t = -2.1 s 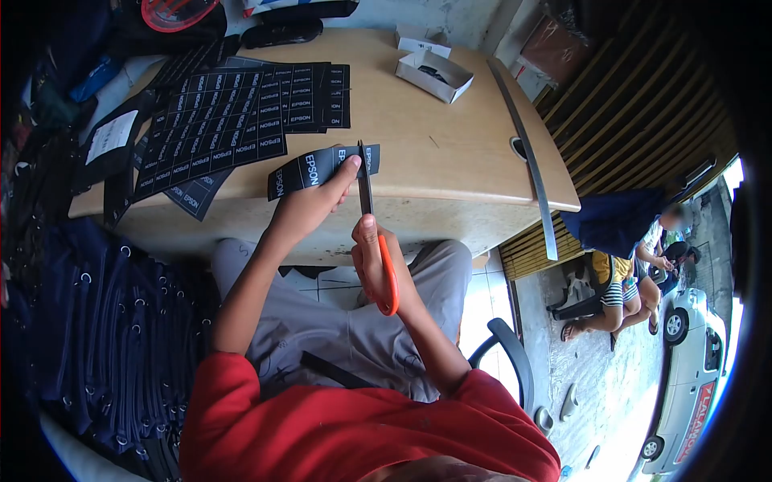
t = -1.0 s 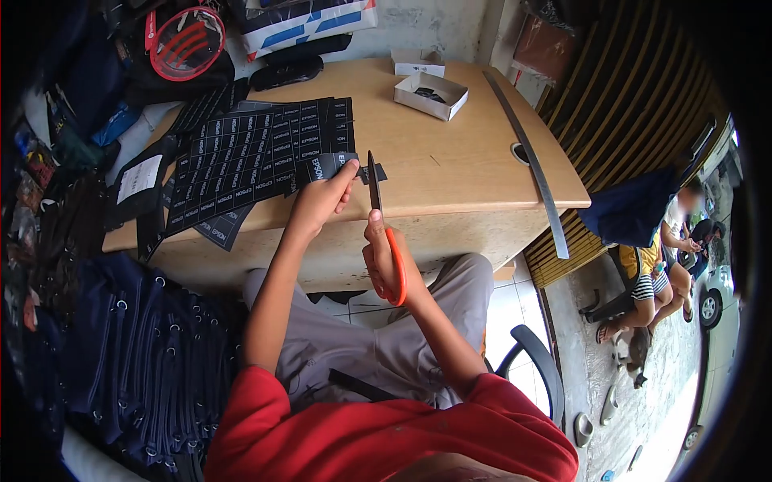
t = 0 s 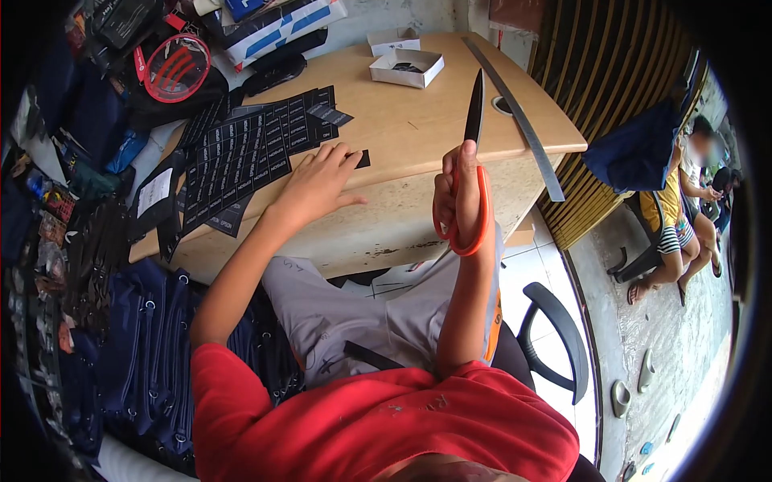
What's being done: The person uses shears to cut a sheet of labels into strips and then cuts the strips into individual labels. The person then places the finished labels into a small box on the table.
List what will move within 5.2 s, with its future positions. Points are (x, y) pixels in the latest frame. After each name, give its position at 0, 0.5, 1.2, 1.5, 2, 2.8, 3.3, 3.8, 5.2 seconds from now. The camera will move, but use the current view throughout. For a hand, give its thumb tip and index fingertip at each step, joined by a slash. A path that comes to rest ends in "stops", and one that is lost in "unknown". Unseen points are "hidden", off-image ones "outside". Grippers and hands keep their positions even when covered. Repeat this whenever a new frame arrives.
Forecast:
orange-handled shears: (469, 163) (438, 173) (401, 189) (391, 199) (350, 210) (344, 217) stops
single black EPSON label: (358, 159) (355, 152) (352, 192) (336, 200) (289, 180) (299, 173) (299, 172) (299, 170) (307, 172)
left hand: (364, 193)/(356, 151) (348, 159)/(351, 151) (305, 207)/(317, 169) (341, 193)/(336, 206) (288, 169)/(290, 179) (300, 165)/(303, 169) (299, 163)/(301, 171) (299, 159)/(301, 167) (301, 163)/(310, 167)
right hand: (471, 140)/(447, 177) (413, 153)/(409, 178) (363, 201)/(373, 206) (357, 199)/(368, 214) (348, 248)/(341, 214) (341, 262)/(333, 224) (350, 270)/(331, 222) (354, 271)/(328, 220) (354, 235)/(341, 234)

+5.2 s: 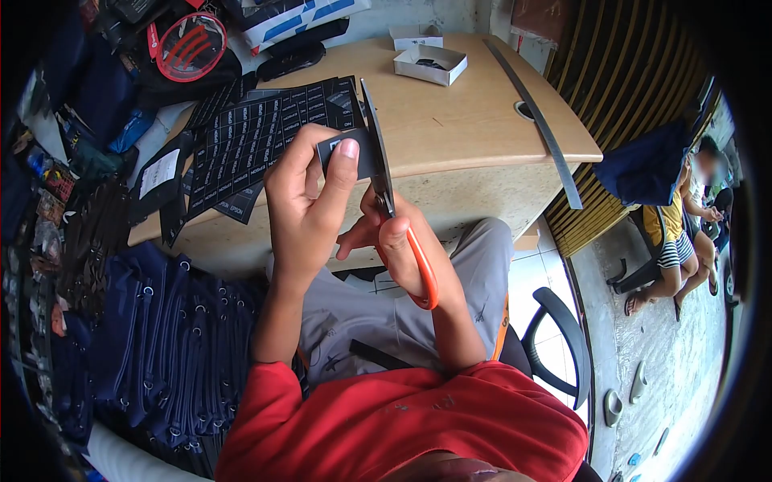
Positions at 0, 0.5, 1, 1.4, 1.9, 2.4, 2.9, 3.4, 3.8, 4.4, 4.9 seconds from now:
orange-handled shears: (388, 207) (389, 207) (386, 205) (383, 204) (488, 201) (473, 188) (472, 189) (482, 191) (554, 194) (607, 226) (595, 218)
black EPSON label strip: (346, 104) (346, 104) (346, 104) (346, 104) (346, 104) (346, 104) (346, 104) (346, 104) (346, 104) (346, 104) (359, 125)
single black EPSON label: (347, 157) (347, 156) (345, 156) (343, 156) (356, 168) (380, 191) (359, 194) (387, 177) (413, 48) hidden hidden
left hand: (345, 146)/(351, 152) (353, 144)/(352, 153) (351, 144)/(346, 157) (347, 145)/(346, 156) (361, 162)/(356, 156) (385, 183)/(381, 171) (372, 185)/(339, 139) (388, 178)/(374, 145) (407, 44)/(402, 48) (399, 66)/(405, 64) (371, 158)/(371, 124)
right hand: (409, 227)/(375, 226) (404, 221)/(372, 225) (387, 212)/(358, 221) (391, 199)/(368, 227) (469, 181)/(446, 180) (402, 192)/(435, 176) (404, 192)/(431, 179) (410, 185)/(445, 171) (541, 173)/(523, 171) (611, 211)/(597, 199) (597, 199)/(586, 190)

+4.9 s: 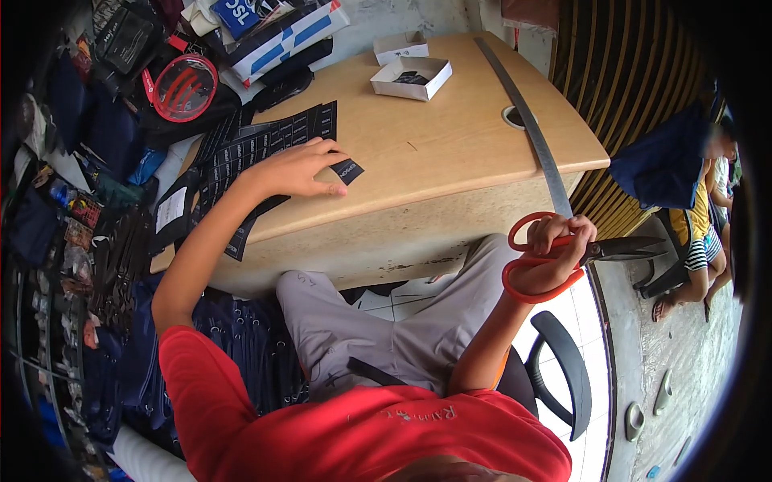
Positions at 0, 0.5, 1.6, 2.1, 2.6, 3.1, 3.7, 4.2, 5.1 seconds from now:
orange-handled shears: (584, 252) (577, 254) (449, 278) (399, 306) (409, 258) (401, 242) (378, 248) (306, 287) (304, 288)
black EPSON label strip: (330, 160) (345, 198) (352, 232) (283, 224) (288, 219) (298, 254) (292, 265) (262, 257) (265, 253)
left hand: (340, 195)/(343, 157) (355, 218)/(355, 197) (322, 266)/(321, 276) (268, 218)/(300, 240) (272, 219)/(315, 190) (207, 210)/(225, 180) (288, 243)/(287, 263) (236, 234)/(248, 245) (246, 228)/(247, 256)
right hand: (588, 227)/(573, 217) (572, 225)/(562, 220) (375, 244)/(414, 237) (324, 289)/(371, 272) (334, 253)/(381, 232) (344, 262)/(370, 231) (336, 259)/(352, 238) (280, 316)/(305, 274) (275, 319)/(304, 277)

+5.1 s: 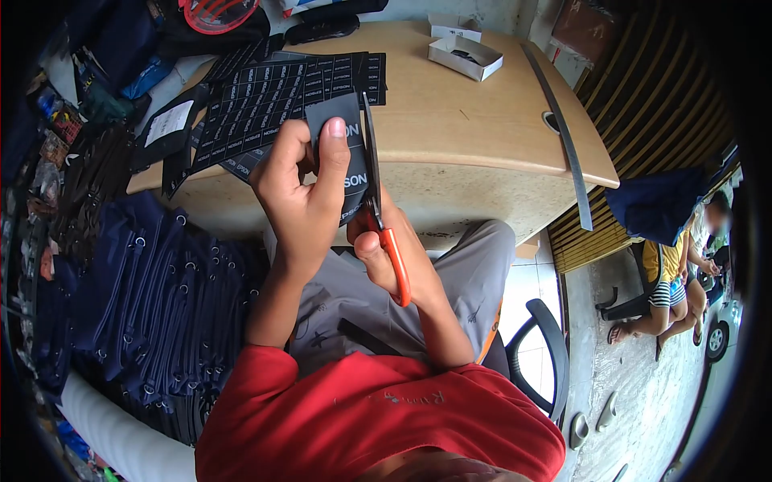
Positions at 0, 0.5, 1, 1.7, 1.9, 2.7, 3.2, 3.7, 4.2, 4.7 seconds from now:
orange-handled shears: (375, 214) (375, 215) (377, 214) (380, 213) (380, 213) (375, 210) (372, 212) (370, 211) (408, 205) (472, 197)
black EPSON label strip: (345, 163) (351, 164) (353, 165) (355, 167) (355, 167) (349, 167) (345, 167) (342, 168) (329, 176) (365, 207)
right hand: (349, 242)/(360, 206) (347, 242)/(359, 200) (353, 231)/(354, 208) (355, 218)/(341, 195) (359, 216)/(341, 196) (360, 211)/(346, 223) (364, 210)/(356, 243) (349, 211)/(353, 246) (408, 220)/(379, 202) (406, 190)/(439, 163)

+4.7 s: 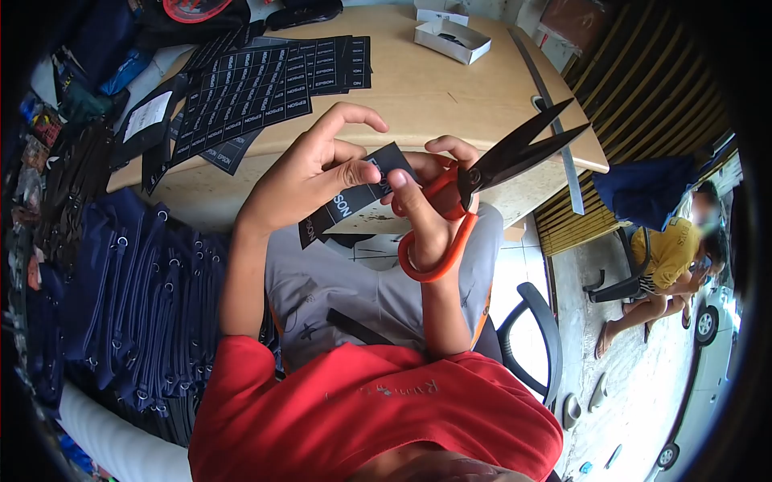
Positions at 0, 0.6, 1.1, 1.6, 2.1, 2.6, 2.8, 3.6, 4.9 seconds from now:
orange-handled shears: (468, 181) (500, 172) (507, 171) (517, 180) (502, 178) (463, 171) (446, 177) (463, 178) (472, 175)
black EPSON label strip: (356, 193) (392, 151) (405, 157) (405, 153) (391, 159) (362, 139) (370, 143) (343, 146) (355, 147)
left hand: (385, 171)/(378, 128) (346, 150)/(363, 140) (417, 145)/(431, 152) (392, 131)/(400, 156) (365, 141)/(401, 167) (330, 133)/(368, 139) (335, 132)/(376, 148) (318, 134)/(354, 146) (327, 135)/(354, 148)
right hand: (399, 174)/(433, 146) (439, 151)/(471, 149) (447, 157)/(479, 152) (461, 155)/(495, 155) (447, 154)/(480, 153) (396, 163)/(436, 169) (373, 174)/(418, 174) (395, 169)/(434, 173) (399, 174)/(442, 171)

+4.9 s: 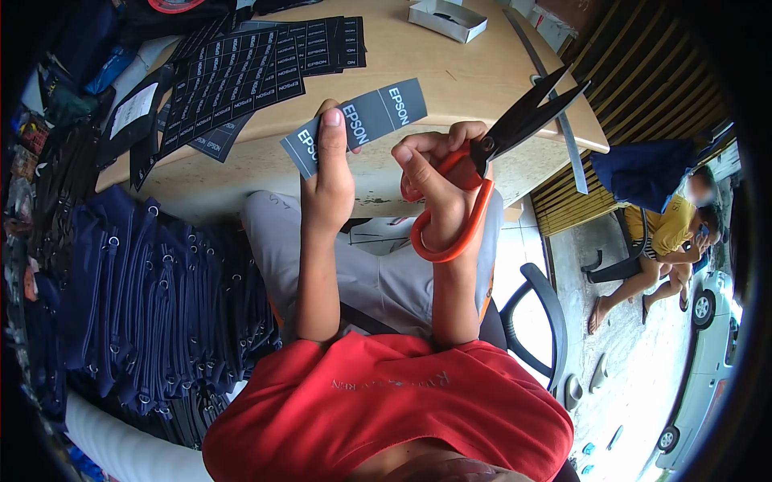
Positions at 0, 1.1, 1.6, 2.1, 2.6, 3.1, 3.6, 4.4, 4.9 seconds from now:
orange-handled shears: (482, 151) (430, 149) (347, 184) (343, 195) (356, 195) stops
black EPSON label strip: (356, 123) (332, 114) (262, 116) (283, 123) (303, 130) (303, 131) (302, 134) (299, 137) (291, 138)
left hand: (326, 110)/(354, 124) (333, 109)/(357, 130) (266, 112)/(283, 115) (289, 117)/(307, 120) (316, 127)/(326, 127) (319, 126)/(327, 135) (319, 126)/(324, 136) (315, 130)/(322, 136) (311, 131)/(322, 134)
right hand: (405, 151)/(450, 146) (417, 146)/(405, 158) (324, 206)/(336, 190) (311, 215)/(332, 197) (330, 211)/(340, 203) (336, 224)/(343, 207) (338, 216)/(340, 208) (334, 210)/(340, 218) (333, 203)/(338, 219)

